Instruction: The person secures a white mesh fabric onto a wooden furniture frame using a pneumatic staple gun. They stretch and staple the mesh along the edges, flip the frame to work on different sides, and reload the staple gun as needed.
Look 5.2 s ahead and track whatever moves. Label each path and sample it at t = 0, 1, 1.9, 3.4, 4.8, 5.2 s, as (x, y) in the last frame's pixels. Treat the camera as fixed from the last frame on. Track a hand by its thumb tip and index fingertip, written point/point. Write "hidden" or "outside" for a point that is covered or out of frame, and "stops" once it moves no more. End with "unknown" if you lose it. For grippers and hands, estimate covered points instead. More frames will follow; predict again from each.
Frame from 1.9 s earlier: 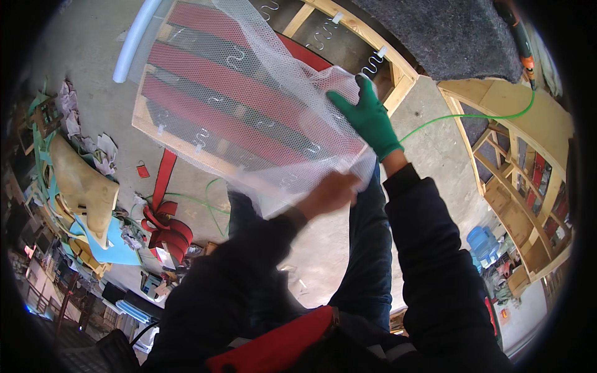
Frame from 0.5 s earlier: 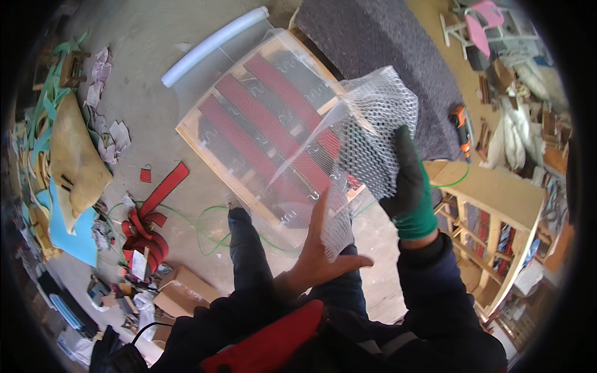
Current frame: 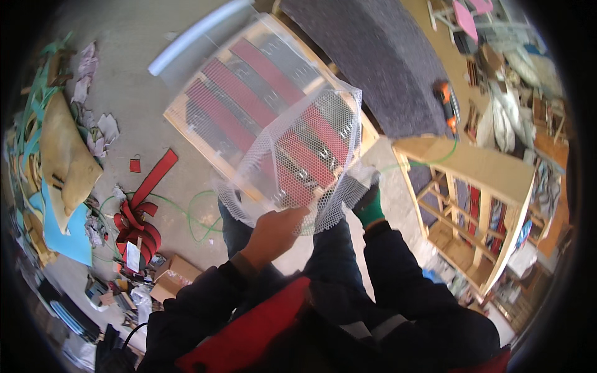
white mesh fabric: (285, 140) (72, 48) (276, 110) (283, 126) (273, 108) (270, 91)

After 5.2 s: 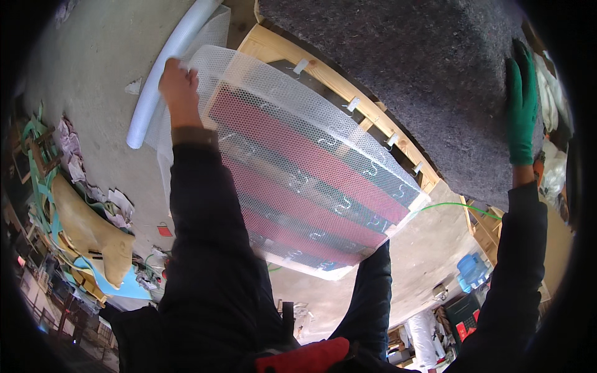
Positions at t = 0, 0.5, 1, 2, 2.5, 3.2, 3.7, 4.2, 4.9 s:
white mesh fabric: (294, 163) (294, 158) (283, 174) (241, 173) (246, 164) (254, 171) (312, 182) (356, 194) (355, 220)
left hand: (173, 59)/(182, 65) (188, 105)/(188, 98) (185, 223)/(189, 218) (160, 220)/(165, 218) (184, 185)/(176, 178) (184, 184)/(175, 177) (235, 213)/(223, 202) (418, 178)/(419, 173) (424, 176)/(423, 172)
right hand: (510, 70)/(512, 45) (511, 73)/(510, 48) (465, 91)/(476, 66) (260, 42)/(274, 17) (272, 19)/(297, 15) (292, 85)/(300, 65) (409, 228)/(407, 225) (399, 230)/(397, 226) (328, 270)/(329, 267)

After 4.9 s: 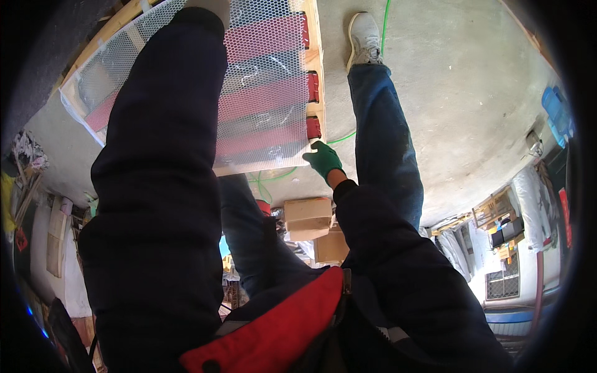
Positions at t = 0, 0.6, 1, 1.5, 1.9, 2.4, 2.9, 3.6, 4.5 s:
white mesh fabric: (238, 89) (187, 93) (206, 83) (233, 80) (241, 80) (257, 61) (227, 64) (233, 59) (230, 91)
left hand: outside outside (303, 64)/(290, 57) (246, 154)/(231, 149) (236, 157)/(233, 157) (160, 185)/(171, 180) (154, 184)/(158, 178) (165, 184)/(161, 184) (203, 175)/(204, 179)
right hand: (304, 155)/(311, 149) (326, 62)/(334, 42) outside outside outside outside outside outside outside

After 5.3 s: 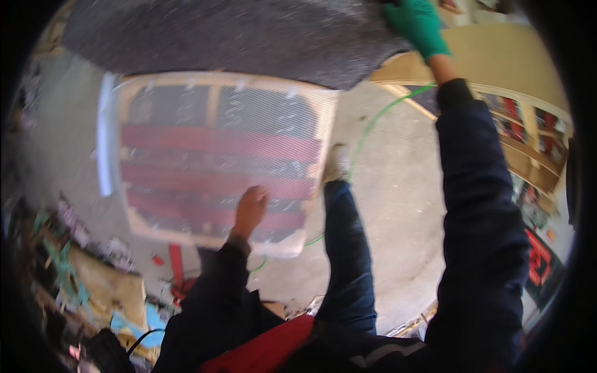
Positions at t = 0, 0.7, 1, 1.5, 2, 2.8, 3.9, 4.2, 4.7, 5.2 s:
white mesh fabric: (220, 159) (220, 159) (220, 159) (220, 159) (220, 159) (220, 159) (224, 182) (218, 178) (217, 182) (219, 183)
orange pneumatic staple gun: hidden (373, 142) (349, 109) (346, 111) (336, 106) (380, 266) (331, 251) (328, 250) (308, 260) (306, 259)
left hand: (267, 197)/(264, 192) (286, 179)/(286, 157) (294, 182)/(295, 169) (294, 183)/(296, 173) (294, 185)/(294, 172) (283, 273)/(281, 274) (295, 273)/(298, 271) (294, 257)/(295, 257) (294, 253)/(294, 252) (294, 256)/(294, 259)
right hand: (392, 8)/outside (367, 141)/(366, 141) (343, 114)/(344, 112) (340, 113)/(340, 113) (328, 108)/(330, 109) (372, 271)/(375, 264) (333, 260)/(334, 252) (331, 260)/(332, 251) (312, 267)/(309, 256) (309, 264)/(309, 255)

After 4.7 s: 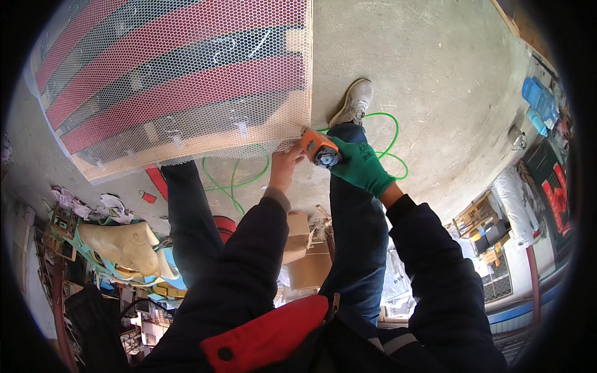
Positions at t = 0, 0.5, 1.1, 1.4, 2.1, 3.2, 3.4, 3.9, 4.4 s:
white mesh fabric: (173, 70) (173, 70) (166, 46) stops
orange pneumatic staple gun: (322, 150) (320, 149) (354, 106) (365, 96) outside outside (344, 14) (332, 66) (334, 24)
left hand: (300, 142)/(302, 140) (301, 148)/(303, 152) (207, 174)/(206, 172) (182, 201)/(183, 201) (193, 223)/(192, 223) stops
right hand: (331, 163)/(325, 144) (326, 158)/(325, 142) (365, 120)/(363, 107) (374, 114)/(369, 100) outside (352, 4)/outside (355, 33)/(350, 19) (341, 78)/(336, 58) (346, 40)/(343, 26)

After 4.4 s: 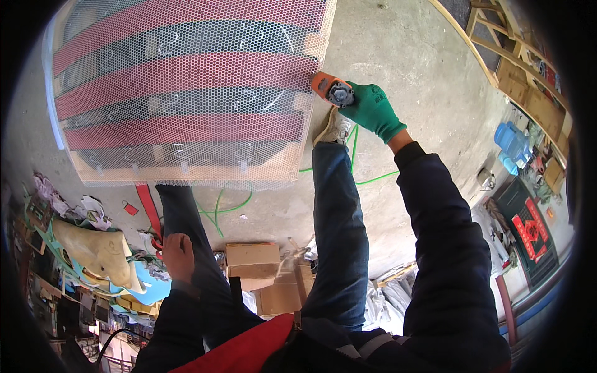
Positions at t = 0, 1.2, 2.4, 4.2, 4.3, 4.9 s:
white mesh fabric: (185, 76) (185, 76) (185, 76) (185, 76) (166, 66) (174, 69)
orange pneumatic staple gun: (335, 91) (318, 159) (372, 280) (164, 260) (162, 259) (99, 236)
left hand: (186, 238)/(184, 240) (186, 238)/(185, 239) (125, 251)/(124, 248) unknown
right hand: (341, 107)/(341, 94) (323, 168)/(323, 153) (359, 280)/(365, 268) (155, 259)/(161, 255) (151, 257)/(157, 254) (94, 232)/(101, 229)

